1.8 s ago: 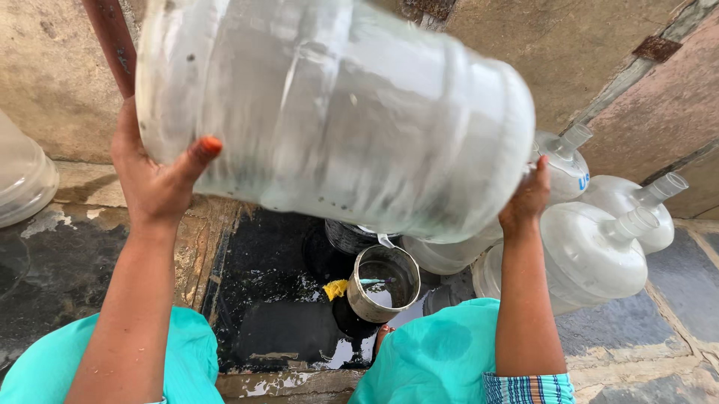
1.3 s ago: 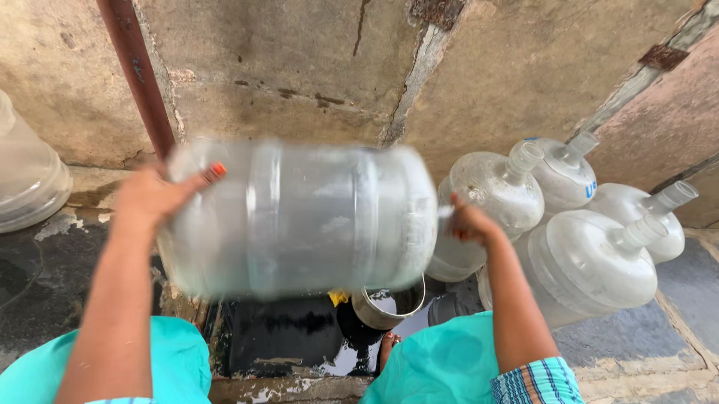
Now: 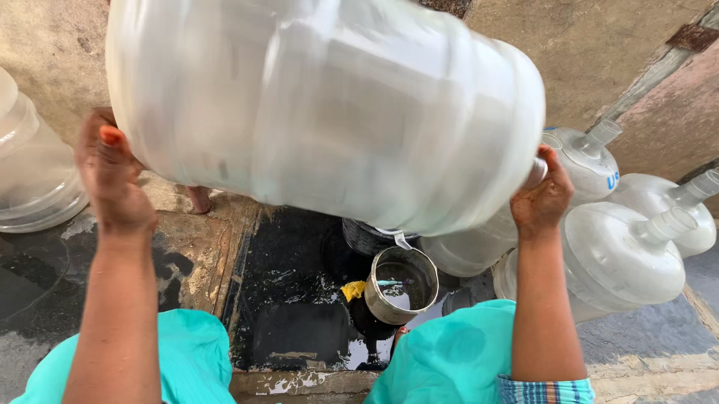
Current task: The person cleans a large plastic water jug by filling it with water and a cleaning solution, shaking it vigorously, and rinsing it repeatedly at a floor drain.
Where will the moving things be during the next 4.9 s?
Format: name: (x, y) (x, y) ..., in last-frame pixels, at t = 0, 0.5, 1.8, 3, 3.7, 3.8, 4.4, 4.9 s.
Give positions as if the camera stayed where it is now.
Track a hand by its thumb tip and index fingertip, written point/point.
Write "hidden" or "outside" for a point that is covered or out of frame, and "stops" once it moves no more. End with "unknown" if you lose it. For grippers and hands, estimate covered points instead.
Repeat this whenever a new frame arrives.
large clear plastic water jug: (326, 112) (320, 231) (405, 126) (486, 155) (523, 128) (517, 133) (478, 133) (503, 143)
left hand: (125, 128)/(139, 134) (235, 181)/(200, 208) (461, 118)/outside (446, 261)/(410, 226) (477, 258)/(444, 209) (476, 255)/(442, 210) (461, 250)/(427, 213) (445, 258)/(426, 234)
right hand: (551, 154)/(534, 146) (459, 204)/(462, 218) (377, 206)/(364, 197) (437, 238)/(429, 232) (469, 241)/(460, 228) (472, 228)/(461, 215) (444, 222)/(435, 213) (440, 236)/(433, 228)

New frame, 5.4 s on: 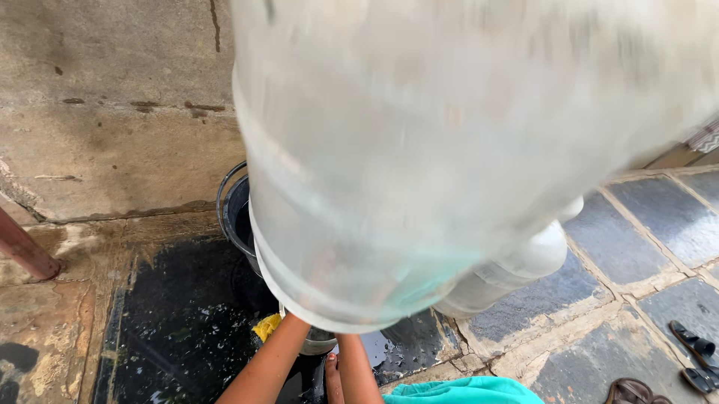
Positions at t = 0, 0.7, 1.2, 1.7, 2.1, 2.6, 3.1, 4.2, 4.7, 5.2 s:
large clear plastic water jug: (421, 140) (436, 112) (408, 123) (383, 146) (360, 138) (45, 200) (50, 333) (90, 257) (100, 258) (71, 294)
white plastic measuring mug: (287, 253) (287, 253) (287, 253) (287, 253) (287, 253) (287, 253) (287, 253) (281, 205) (296, 226) (279, 251)
left hand: (355, 281)/(339, 253) (368, 266)/(348, 238) (357, 258)/(343, 239) (345, 256)/(336, 240) (348, 261)/(340, 247) (326, 232)/(336, 254) (106, 225)/(207, 226) (159, 229)/(81, 200) (158, 235)/(85, 209) (223, 283)/(218, 225)
right hand: (349, 266)/(343, 257) (372, 255)/(362, 239) (355, 234)/(346, 222) (356, 268)/(346, 261) (368, 268)/(356, 257) (356, 251)/(365, 231) (80, 216)/(132, 201) (308, 201)/(313, 203) (301, 232)/(312, 232) (304, 269)/(309, 258)

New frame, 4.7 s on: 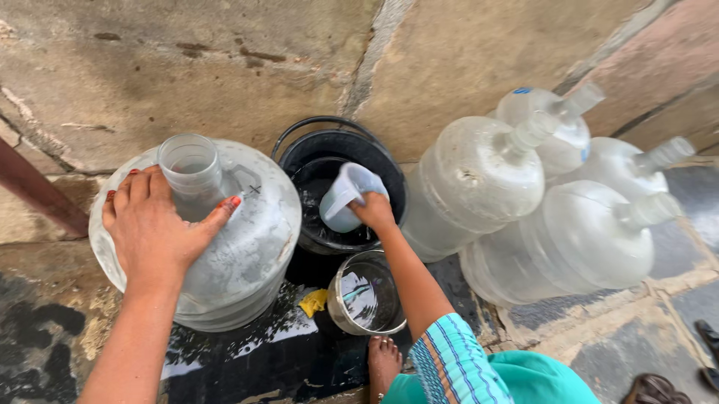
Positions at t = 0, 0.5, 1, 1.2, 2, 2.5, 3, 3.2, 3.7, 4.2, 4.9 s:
large clear plastic water jug: (202, 236) (225, 293) (225, 293) (225, 293) (225, 293) (206, 271) (208, 247) (208, 247) (208, 247) (208, 247) (214, 257)
white plastic measuring mug: (352, 199) (362, 222) (334, 281) (308, 290) (353, 239) (370, 202) (349, 219) (349, 215) (358, 224) (363, 214) (330, 156)
left hand: (236, 205)/(158, 171) (309, 264)/(314, 204) (316, 342)/(324, 328) (285, 356)/(298, 348) (298, 232)/(273, 173) (273, 179)/(190, 121) (333, 250)/(332, 239) (325, 249)/(325, 241) (339, 256)/(338, 246) (351, 248)/(348, 219) (275, 208)/(213, 156)
right hand: (349, 203)/(359, 203) (381, 251)/(383, 239) (412, 304)/(396, 257) (411, 244)/(402, 235) (381, 270)/(387, 255) (382, 236)/(404, 214) (391, 250)/(412, 209) (438, 202)/(432, 179) (435, 181)/(462, 147) (404, 250)/(406, 233) (344, 172)/(365, 146)

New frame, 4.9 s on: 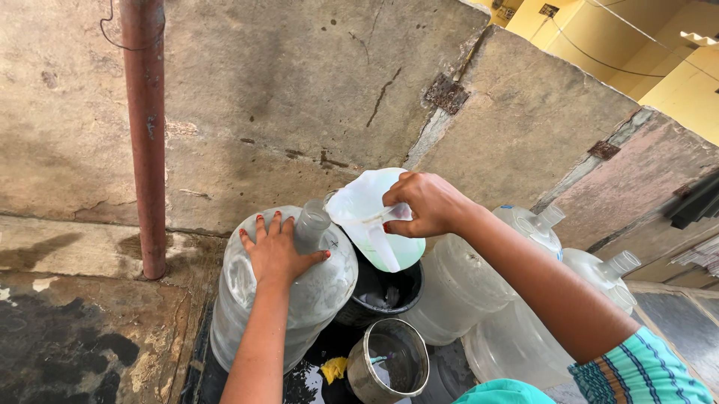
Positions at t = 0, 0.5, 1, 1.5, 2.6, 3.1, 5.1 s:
large clear plastic water jug: (281, 290) (284, 288) (285, 289) (285, 278) (280, 281) (278, 278) (277, 205)
white plastic measuring mug: (380, 219) (383, 216) (389, 215) (399, 205) (386, 266) (368, 273) (368, 273)
left hand: (327, 259)/(288, 220) (326, 257)/(287, 221) (325, 258)/(287, 218) (309, 249)/(285, 214) (219, 264)/(217, 262) (214, 329)/(212, 329) (202, 322)/(216, 295)
right hand: (389, 228)/(402, 214) (381, 218)/(382, 200) (380, 225)/(381, 202) (395, 220)/(395, 196) (378, 295)/(391, 290) (478, 222)/(437, 218) unknown

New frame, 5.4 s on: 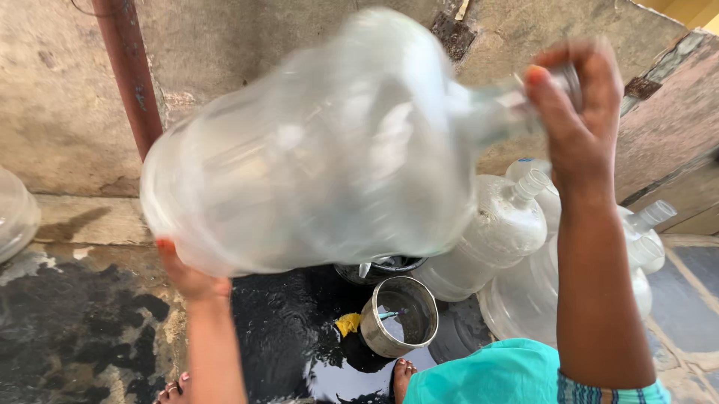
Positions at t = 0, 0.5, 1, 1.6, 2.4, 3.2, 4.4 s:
large clear plastic water jug: (320, 163) (293, 244) (323, 117) (289, 235) (261, 234) (289, 198) (355, 144)
left hand: (165, 239)/(171, 200) (231, 182)/(191, 195) (223, 127)/(195, 72) (228, 165)/(181, 184) (185, 168)/(133, 191) (314, 164)/(235, 95) (457, 133)/(442, 11)
right hand: (527, 82)/(540, 75) (442, 237)/(433, 268) (495, 199)/(476, 190) (452, 222)/(443, 234) (419, 222)/(406, 236) (359, 260)/(347, 249) (329, 217)/(320, 201)

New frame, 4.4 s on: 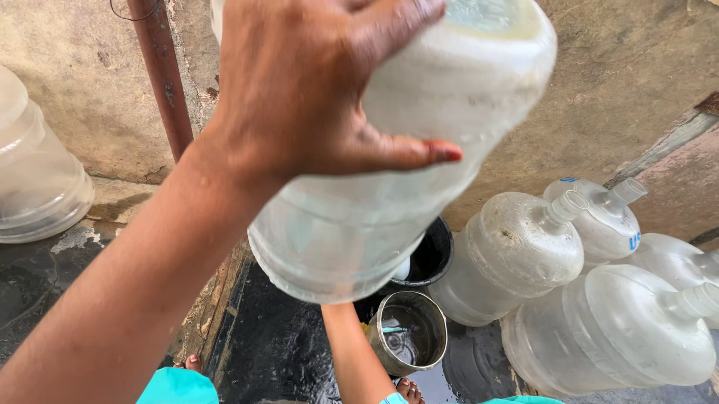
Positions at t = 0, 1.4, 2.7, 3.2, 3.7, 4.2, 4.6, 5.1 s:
large clear plastic water jug: (371, 151) (341, 146) (314, 166) (265, 188) (257, 198) (259, 156) (370, 147) (343, 104)
left hand: (445, 157)/(425, 9) (303, 248)/(296, 243) (303, 248)/(305, 243) (292, 246)/(299, 237) (287, 239)/(298, 230) (282, 234)/(296, 224) (286, 240)/(302, 231) (311, 248)/(324, 237)
right hand: (332, 228)/(326, 210) (326, 242)/(317, 232) (325, 248)/(317, 240) (334, 267)/(324, 259) (417, 275)/(412, 271) (349, 304)/(370, 281) (333, 259)/(346, 232) (305, 246)/(316, 223)

